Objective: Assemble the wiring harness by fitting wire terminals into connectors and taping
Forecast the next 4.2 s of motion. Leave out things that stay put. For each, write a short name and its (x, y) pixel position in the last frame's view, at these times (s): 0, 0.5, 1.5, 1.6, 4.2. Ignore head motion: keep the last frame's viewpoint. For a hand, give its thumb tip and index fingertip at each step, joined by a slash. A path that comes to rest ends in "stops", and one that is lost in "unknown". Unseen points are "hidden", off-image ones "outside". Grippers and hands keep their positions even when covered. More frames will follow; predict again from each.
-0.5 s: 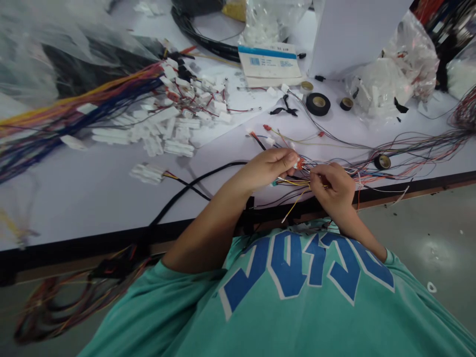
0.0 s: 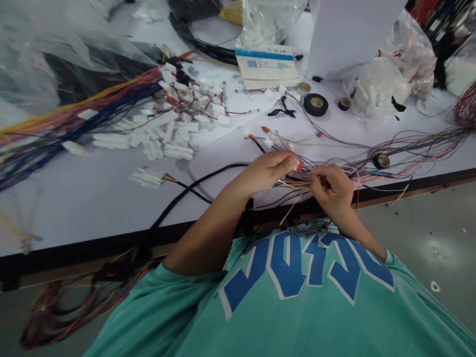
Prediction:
multicolored wiring harness: (320, 177) (320, 177) (319, 176) (319, 176) (335, 176)
left hand: (304, 157)/(293, 173) (305, 161)/(290, 177) (308, 164)/(295, 180) (306, 163)/(295, 179) (246, 131)/(251, 136)
right hand: (315, 174)/(307, 179) (313, 176)/(304, 179) (313, 174)/(308, 177) (313, 173)/(308, 177) (382, 157)/(378, 157)

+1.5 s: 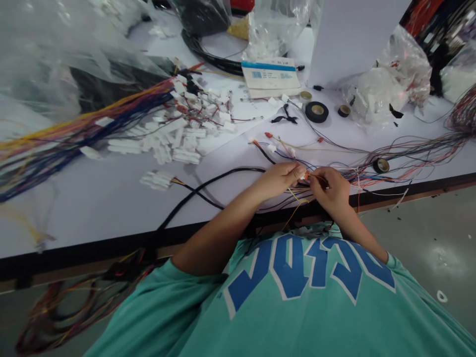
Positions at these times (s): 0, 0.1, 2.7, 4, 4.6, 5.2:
multicolored wiring harness: (320, 179) (320, 180) (335, 179) (320, 183) (314, 183) (313, 183)
left hand: (309, 168)/(297, 183) (307, 167)/(296, 183) (250, 137)/(255, 141) (281, 182)/(276, 177) (284, 190)/(280, 184) (284, 195)/(280, 186)
right hand: (314, 178)/(309, 181) (313, 177)/(309, 181) (381, 161)/(377, 161) (321, 188)/(314, 189) (300, 188)/(292, 193) (301, 192)/(295, 195)

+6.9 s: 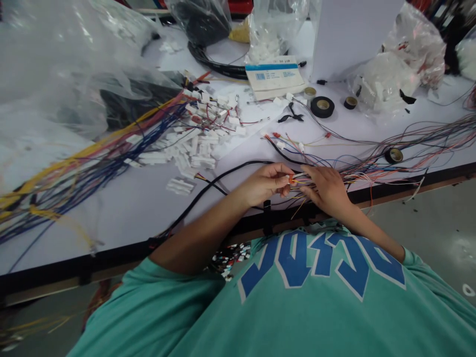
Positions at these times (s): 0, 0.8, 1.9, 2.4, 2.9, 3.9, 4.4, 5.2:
multicolored wiring harness: (327, 178) (327, 177) (333, 179) (331, 182) (334, 181) (335, 180) stops
short black-sleeved cable with wide white connector: (287, 159) (287, 159) (287, 159) (289, 161) (330, 115) (318, 122) (327, 119) (314, 149)
left hand: (293, 182)/(291, 177) (291, 186)/(284, 182) (298, 207)/(295, 201) (295, 213)/(293, 213) (294, 214)/(292, 214) (300, 224)/(300, 221) (322, 177)/(326, 175) (321, 177)/(325, 179)
right hand: (300, 185)/(299, 170) (303, 186)/(301, 184) (312, 197)/(306, 196) (325, 173)/(322, 173) (336, 164)/(340, 164) (331, 163)/(335, 162) (334, 163)/(337, 162) (350, 151)/(347, 153)

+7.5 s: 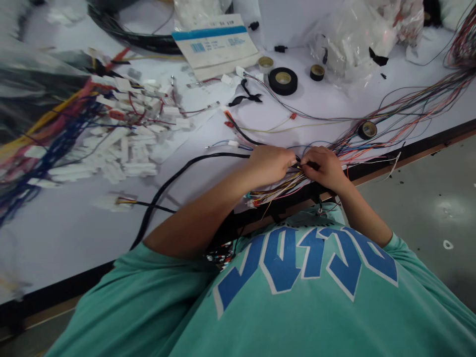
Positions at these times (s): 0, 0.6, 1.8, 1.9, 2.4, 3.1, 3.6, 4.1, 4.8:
short black-sleeved cable with wide white connector: (257, 143) (260, 144) (335, 83) (317, 76) (341, 86) (309, 89) (323, 84) (331, 89) (342, 97)
long black-sleeved cable: (177, 173) (177, 175) (191, 185) (191, 186) (190, 182) (185, 179) (192, 184) stops
left hand: (289, 161)/(289, 166) (285, 171)/(287, 174) (292, 170)/(293, 174) (292, 170)/(295, 172) (292, 170)/(295, 172) (292, 173)/(292, 175) (292, 171)/(296, 172) (296, 165)/(298, 170) (297, 165)/(298, 171)
right hand: (303, 167)/(300, 169) (303, 160)/(298, 161) (310, 165)/(313, 163) (309, 166)/(313, 165) (309, 163)/(313, 163) (305, 163)/(308, 161) (303, 164)/(311, 160) (301, 163)/(305, 160) (304, 161)/(307, 158)

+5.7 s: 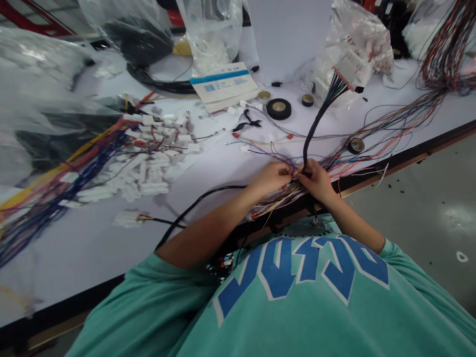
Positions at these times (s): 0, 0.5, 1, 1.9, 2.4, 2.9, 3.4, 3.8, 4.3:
multicolored wiring harness: (297, 183) (299, 181) (301, 180) (301, 182) (304, 179) (305, 177) (303, 178) stops
short black-sleeved cable with wide white connector: (320, 115) (343, 131) (363, 169) (359, 169) (360, 163) (358, 164) (361, 166) (361, 170) (361, 171)
left hand: (293, 179)/(293, 179) (294, 176)/(294, 180) (299, 176)/(291, 183) (294, 178)/(297, 174) (290, 166)/(288, 161) (288, 168)/(289, 172) (293, 171)/(294, 165) (292, 166)/(291, 165) (293, 169)/(291, 169)
right hand: (297, 175)/(297, 172) (298, 174)/(302, 171) (300, 169)/(300, 163) (298, 172)/(300, 161) (308, 167)/(315, 161) (313, 165)/(321, 159) (306, 166)/(313, 161) (301, 168)/(305, 161) (295, 170)/(302, 161)

